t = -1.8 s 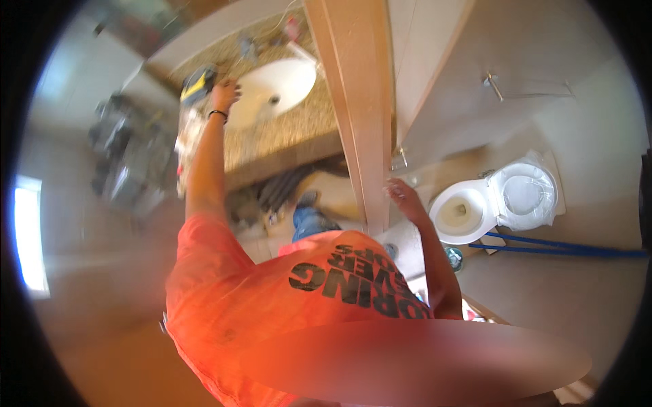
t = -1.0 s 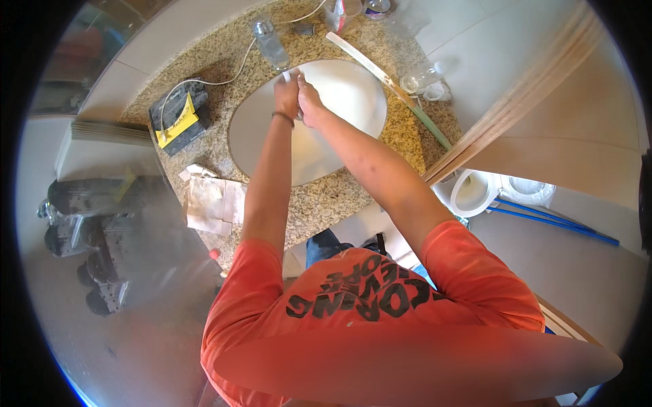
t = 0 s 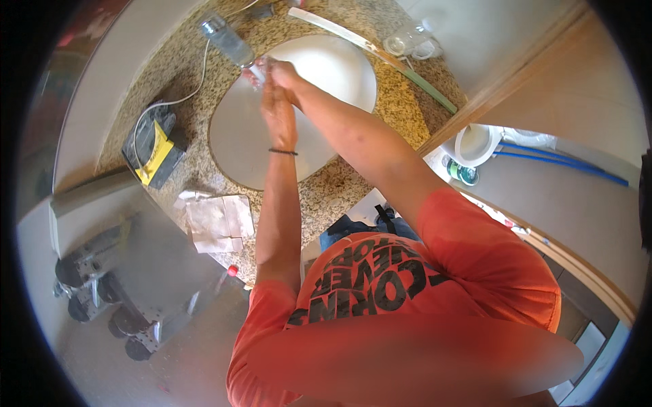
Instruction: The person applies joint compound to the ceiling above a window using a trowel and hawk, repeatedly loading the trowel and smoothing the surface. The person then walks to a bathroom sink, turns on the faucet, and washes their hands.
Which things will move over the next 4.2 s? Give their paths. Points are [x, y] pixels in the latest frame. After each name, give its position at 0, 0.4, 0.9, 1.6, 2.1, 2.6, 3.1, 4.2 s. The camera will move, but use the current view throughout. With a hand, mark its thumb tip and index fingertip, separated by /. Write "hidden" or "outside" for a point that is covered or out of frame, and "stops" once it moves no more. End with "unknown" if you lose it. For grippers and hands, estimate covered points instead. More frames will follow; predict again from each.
left hand: [258, 84]/[263, 75] [248, 75]/[252, 73] [249, 64]/[254, 57] [253, 79]/[263, 64] [255, 77]/[260, 64] [266, 82]/[264, 72] [270, 79]/[265, 72] [256, 82]/[263, 72]
right hand: [260, 62]/[246, 64] [260, 79]/[247, 83] [256, 80]/[249, 68] [264, 57]/[253, 67] [266, 61]/[251, 72] [253, 62]/[242, 69] [266, 74]/[260, 79] [262, 89]/[269, 81]

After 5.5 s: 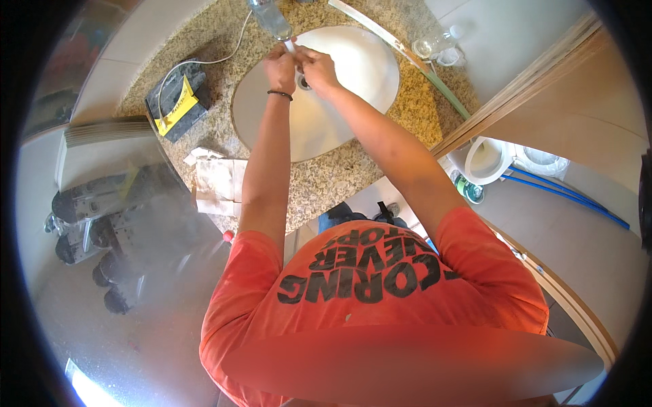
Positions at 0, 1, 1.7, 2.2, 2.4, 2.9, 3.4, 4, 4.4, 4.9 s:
left hand: [293, 49]/[296, 43] [277, 31]/[257, 30] [522, 243]/[522, 234] [491, 298]/[489, 294] [501, 309]/[499, 304] [529, 299]/[524, 298] [542, 295]/[538, 294] [575, 257]/[574, 258] [601, 235]/[603, 234] [571, 206]/[569, 206]
right hand: [299, 54]/[297, 50] [424, 160]/[419, 153] [497, 293]/[499, 285] [475, 328]/[476, 319] [484, 328]/[484, 321] [514, 310]/[510, 307] [535, 306]/[532, 306] [544, 277]/[541, 275] [533, 266]/[531, 266] [586, 236]/[585, 234]

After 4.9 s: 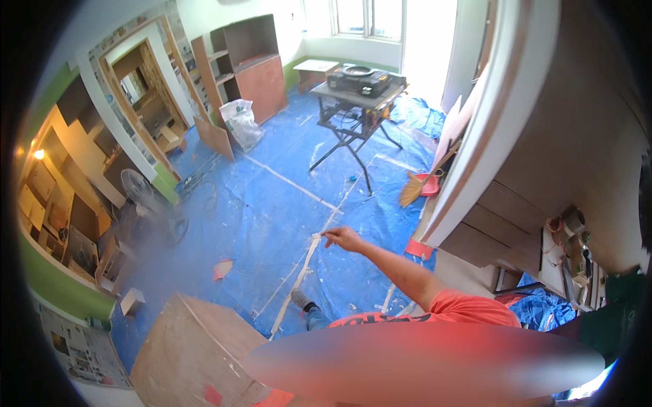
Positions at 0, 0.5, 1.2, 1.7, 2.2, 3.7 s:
left hand: [314, 351]/[318, 354] [190, 213]/[194, 218] [218, 195]/[218, 202] [225, 106]/[225, 110] [251, 105]/[250, 108] [336, 69]/[335, 71]
right hand: [328, 238]/[325, 237] [342, 269]/[342, 268] [264, 125]/[265, 128] [282, 150]/[280, 152] [298, 114]/[298, 116] [377, 67]/[381, 68]

